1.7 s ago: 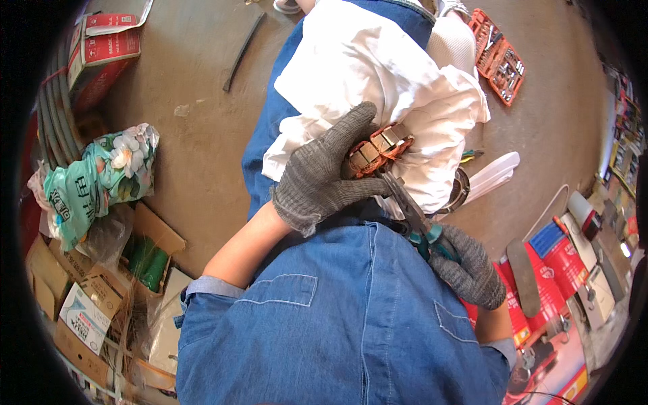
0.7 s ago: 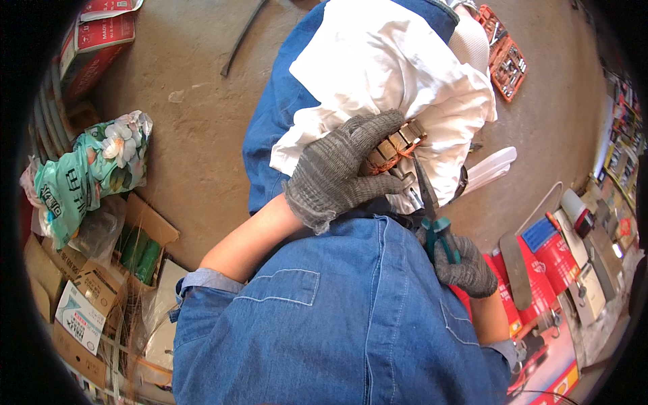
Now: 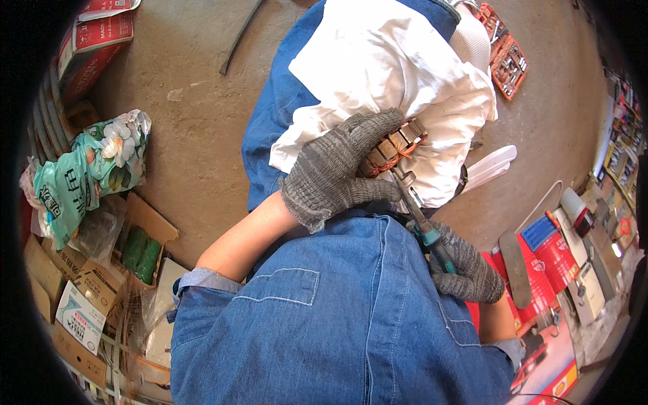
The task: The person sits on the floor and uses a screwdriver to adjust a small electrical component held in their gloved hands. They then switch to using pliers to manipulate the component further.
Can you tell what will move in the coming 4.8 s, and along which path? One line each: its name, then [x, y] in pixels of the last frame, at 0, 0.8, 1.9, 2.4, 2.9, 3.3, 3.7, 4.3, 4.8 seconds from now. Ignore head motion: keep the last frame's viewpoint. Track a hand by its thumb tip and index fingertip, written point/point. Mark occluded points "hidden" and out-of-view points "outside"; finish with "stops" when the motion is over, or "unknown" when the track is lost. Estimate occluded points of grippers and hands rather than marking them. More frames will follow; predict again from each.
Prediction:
copper-wound motor stator with metal shaft: [393, 149] [396, 147] [390, 154] [388, 156] [399, 147] [385, 166] [385, 161] [385, 147] [386, 142]
teal-handled long-nose pliers: [422, 226] [435, 220] [456, 226] [453, 223] [459, 211] [443, 209] [459, 213] [424, 196] [411, 197]
left hand: [395, 194]/[397, 115] [404, 189]/[399, 114] [380, 198]/[397, 128] [379, 196]/[396, 130] [390, 201]/[418, 167] [382, 195]/[400, 132] [386, 204]/[395, 126] [385, 188]/[377, 111] [381, 179]/[370, 102]
right hand: [430, 285]/[419, 224] [439, 280]/[431, 231] [473, 295]/[472, 258] [492, 292]/[481, 288] [485, 280]/[489, 265] [459, 241]/[474, 244] [468, 248]/[464, 224] [418, 217]/[428, 206] [420, 222]/[400, 207]

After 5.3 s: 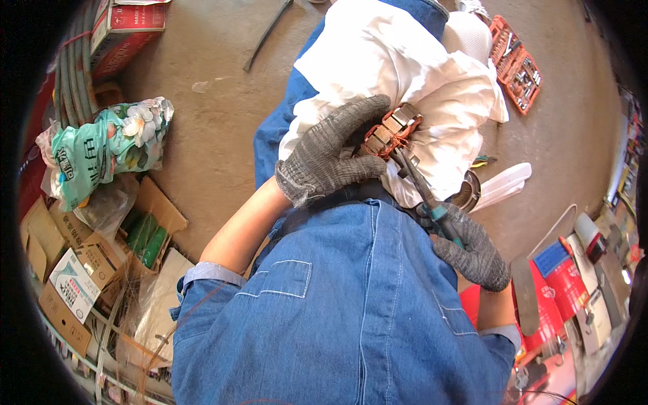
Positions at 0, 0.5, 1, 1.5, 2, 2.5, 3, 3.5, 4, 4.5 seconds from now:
copper-wound motor stator with metal shaft: [390, 133] [393, 134] [395, 136] [393, 137] [387, 132] [383, 132] [381, 134] [392, 126] [378, 142] [378, 142]
teal-handled long-nose pliers: [431, 206] [431, 212] [441, 210] [429, 210] [417, 200] [409, 205] [409, 204] [414, 206] [429, 227] [422, 220]
left hand: [386, 172]/[380, 102] [389, 174]/[389, 105] [389, 170]/[392, 110] [384, 171]/[387, 111] [381, 166]/[380, 105] [376, 167]/[376, 108] [373, 169]/[374, 110] [384, 163]/[397, 126] [408, 211]/[433, 194] [431, 221]/[450, 203]
right hand: [432, 248]/[429, 207] [429, 254]/[429, 224] [447, 256]/[447, 228] [430, 246]/[429, 215] [417, 231]/[409, 200] [408, 245]/[405, 211] [410, 243]/[407, 216] [417, 243]/[416, 204] [422, 261]/[426, 210] [419, 269]/[406, 222]

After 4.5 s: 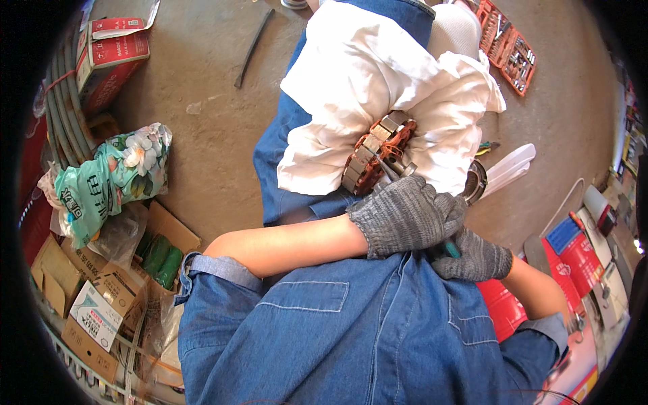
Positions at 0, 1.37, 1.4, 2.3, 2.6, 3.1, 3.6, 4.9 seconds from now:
copper-wound motor stator with metal shaft: [379, 153] [380, 149] [379, 149] [382, 146] [383, 146] [383, 145] [357, 144] [363, 151]
teal-handled long-nose pliers: [429, 224] [432, 229] [432, 229] [427, 218] [424, 217] [420, 213] [461, 157] hidden
left hand: [438, 224]/[456, 205] [376, 183]/[363, 130] [376, 182]/[362, 129] [378, 175]/[363, 129] [380, 176]/[366, 129] [374, 165]/[367, 129] [353, 154]/[342, 115] [361, 181]/[344, 129]
right hand: [431, 271]/[414, 225] [434, 278]/[435, 225] [435, 275]/[433, 224] [436, 259]/[429, 222] [435, 259]/[427, 220] [430, 255]/[428, 216] [447, 163]/[444, 165] [433, 142]/[434, 143]

